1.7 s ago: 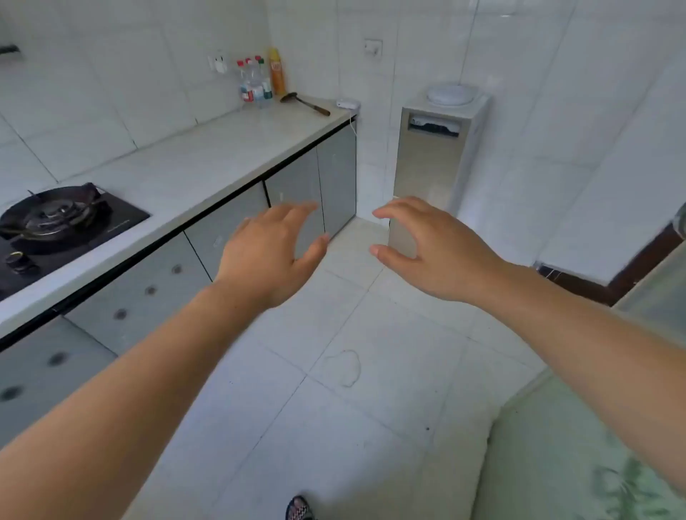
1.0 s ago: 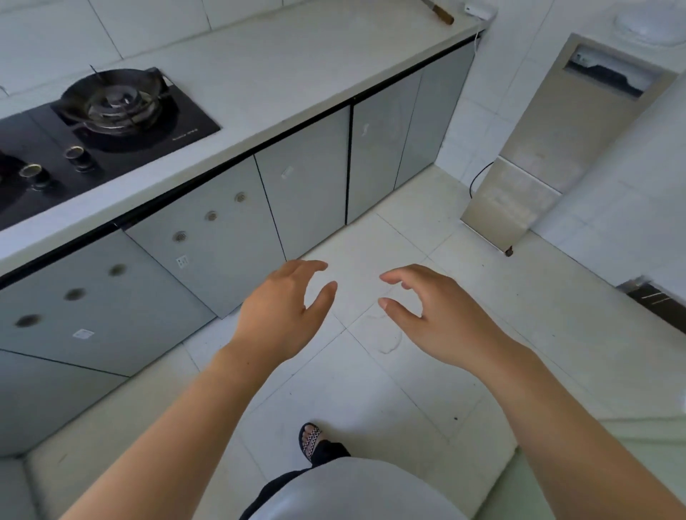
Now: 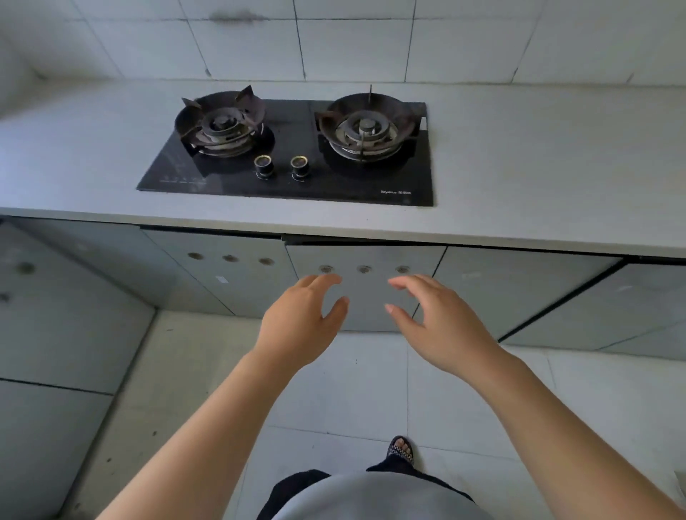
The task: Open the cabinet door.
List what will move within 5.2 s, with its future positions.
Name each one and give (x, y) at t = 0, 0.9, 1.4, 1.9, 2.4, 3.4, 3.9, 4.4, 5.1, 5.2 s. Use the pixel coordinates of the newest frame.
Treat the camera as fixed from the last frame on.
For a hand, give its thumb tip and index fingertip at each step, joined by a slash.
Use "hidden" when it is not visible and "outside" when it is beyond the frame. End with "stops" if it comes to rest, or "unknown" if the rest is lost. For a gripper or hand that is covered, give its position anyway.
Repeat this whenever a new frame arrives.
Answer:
gray cabinet door with three vents: (364, 287) (364, 287) (364, 287) (364, 287) (364, 287) (333, 296) (324, 313) (317, 325) (316, 346) (307, 358)
left hand: (344, 292)/(341, 271) (202, 234)/(211, 220) (210, 244)/(222, 230) (256, 259)/(264, 245) (264, 269)/(269, 244) (264, 263)/(260, 236) (283, 282)/(292, 274) (298, 310)/(304, 308) (314, 350)/(308, 349) (313, 363)/(319, 354)
right hand: (387, 301)/(386, 276) (232, 249)/(245, 235) (243, 257)/(254, 242) (287, 268)/(294, 253) (297, 263)/(302, 248) (304, 256)/(307, 245) (303, 277)/(308, 264) (302, 301)/(312, 286) (306, 346)/(325, 332) (303, 347)/(320, 338)

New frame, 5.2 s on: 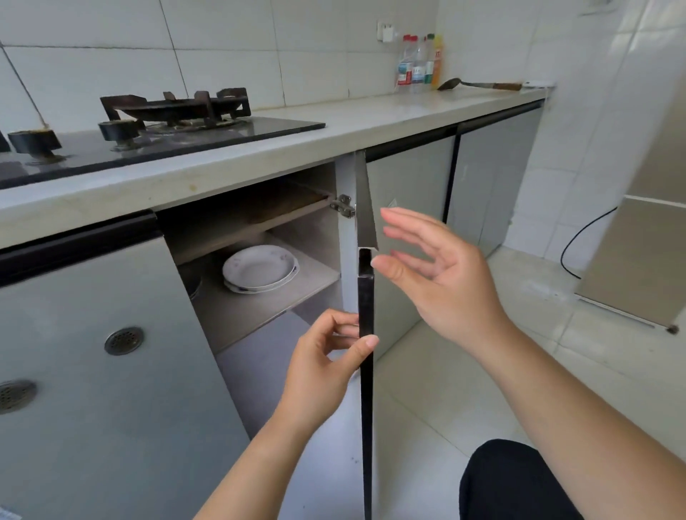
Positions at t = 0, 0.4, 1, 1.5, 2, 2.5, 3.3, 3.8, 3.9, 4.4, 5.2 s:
gray cabinet door with three vents: (367, 338) (406, 302) (453, 283) (478, 268) (482, 260) (479, 264) (382, 267) (382, 267) (382, 267) (382, 267) hidden
gray cabinet door with three vents: (102, 397) (102, 397) (102, 397) (102, 397) (102, 397) (102, 397) (102, 397) (52, 450) (62, 452) (105, 466) outside
left hand: (381, 338)/(369, 329) (472, 332)/(461, 320) (561, 292)/(554, 280) (581, 288)/(572, 243) (543, 268)/(536, 245) (374, 265)/(368, 246) (68, 345)/(48, 306) (5, 292)/outside (15, 285)/outside outside outside
right hand: (369, 256)/(381, 209) (459, 253)/(469, 216) (564, 211)/(571, 185) (587, 188)/(592, 166) (586, 186)/(584, 166) (481, 179)/(487, 160) (165, 269)/(177, 242) (166, 291)/(162, 276) (171, 301)/(165, 286) (178, 372)/(159, 352) (154, 478)/(116, 447)

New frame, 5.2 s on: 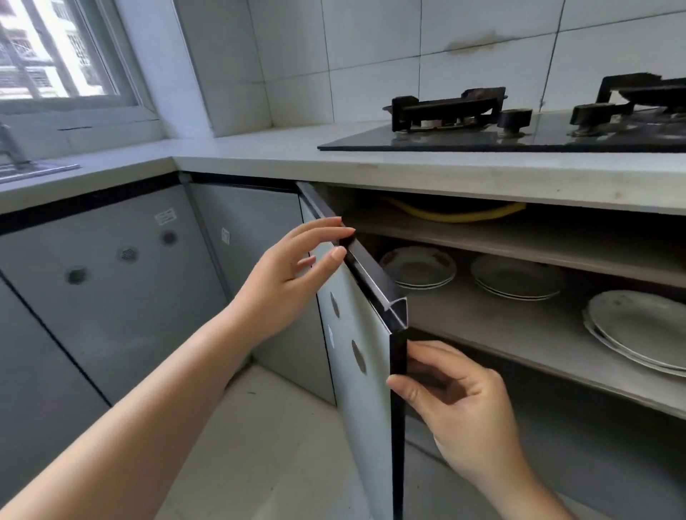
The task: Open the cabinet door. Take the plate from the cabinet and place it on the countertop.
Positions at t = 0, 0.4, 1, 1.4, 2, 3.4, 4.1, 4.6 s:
gray cabinet door with three vents: (359, 370) (281, 378) (186, 325) (148, 311) (180, 303) (314, 296) stops
stack of white plates with red and orange pattern: (418, 267) (418, 267) (418, 267) (418, 267) (418, 267) (418, 267) (417, 268) (429, 291)
left hand: (342, 248)/(357, 232) (251, 266)/(280, 252) (119, 283)/(145, 262) (72, 265)/(104, 251) (86, 249)/(121, 219) (385, 323)/(385, 311) (389, 333)/(388, 316) (400, 329)/(398, 315)
right hand: (387, 381)/(389, 344) (272, 411)/(284, 350) (117, 394)/(130, 343) (74, 360)/(78, 317) (101, 346)/(118, 309) (432, 315)/(433, 301) (423, 291)/(420, 284) (443, 323)/(436, 313)

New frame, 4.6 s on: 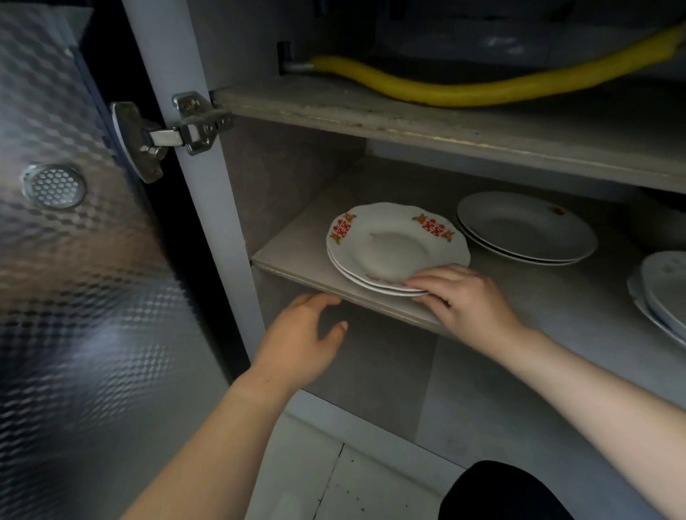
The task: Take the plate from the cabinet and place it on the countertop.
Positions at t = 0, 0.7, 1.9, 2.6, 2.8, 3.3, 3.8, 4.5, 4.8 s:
stack of white plates with red and orange pattern: (397, 248) (409, 266) (411, 290) (356, 309) (331, 310) (304, 333) (154, 249) hidden hidden
left hand: (346, 317)/(342, 290) (355, 275)/(346, 252) (357, 298)/(349, 262) (293, 321)/(281, 276) (268, 331)/(254, 284) (228, 364)/(227, 309) outside/(15, 264) unknown
right hand: (417, 302)/(408, 286) (462, 272)/(471, 247) (469, 293)/(476, 265) (417, 303)/(425, 264) (392, 302)/(400, 264) (382, 332)/(385, 289) (374, 301)/(377, 211) unknown

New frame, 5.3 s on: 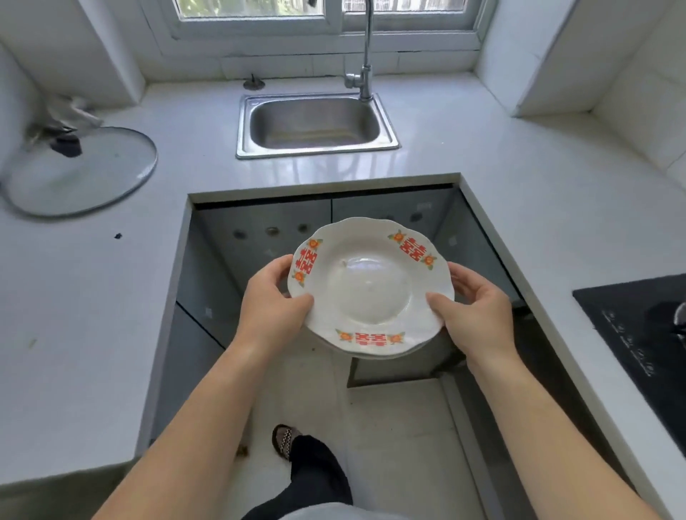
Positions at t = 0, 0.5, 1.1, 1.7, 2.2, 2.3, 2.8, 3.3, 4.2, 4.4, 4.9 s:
stack of white plates with red and orange pattern: (370, 287) (245, 194) (158, 128) (168, 73) (177, 82) (180, 86) (182, 97) (184, 101) (177, 91) (173, 87) (167, 80)
left hand: (308, 299)/(314, 259) (191, 207)/(187, 174) (110, 135)/(96, 105) (133, 79)/(131, 62) (148, 89)/(148, 75) (152, 94)/(151, 78) (159, 105)/(156, 87) (159, 110)/(147, 99) (181, 116)/(184, 113) (174, 111)/(177, 108) (169, 101)/(172, 98)
right hand: (425, 292)/(438, 260) (295, 192)/(296, 163) (199, 119)/(199, 100) (201, 70)/(194, 50) (204, 79)/(205, 68) (206, 85)/(207, 75) (208, 98)/(208, 85) (205, 102)/(205, 90) (192, 104)/(192, 112) (187, 99)/(187, 107) (183, 94)/(183, 99)

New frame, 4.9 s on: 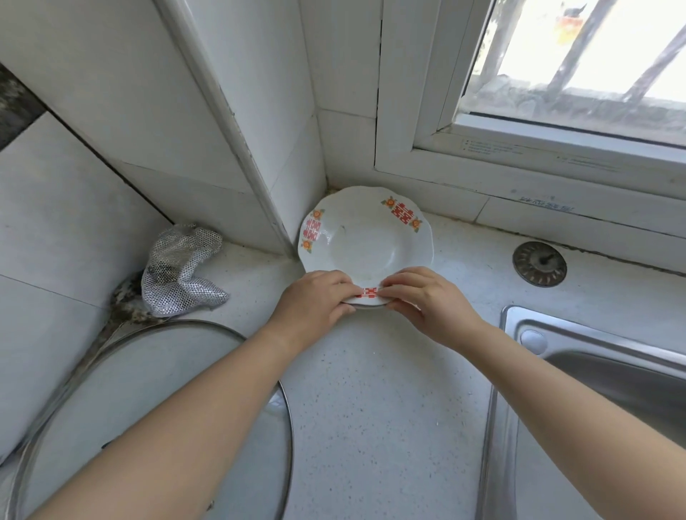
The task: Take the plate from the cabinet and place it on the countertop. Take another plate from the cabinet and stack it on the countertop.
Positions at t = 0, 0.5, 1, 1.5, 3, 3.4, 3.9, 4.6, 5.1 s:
left hand: (354, 303)/(362, 285) (351, 300)/(354, 277) (324, 360)/(315, 335) outside unknown
right hand: (387, 300)/(382, 293) (392, 296)/(386, 284) (372, 329)/(369, 296) outside unknown

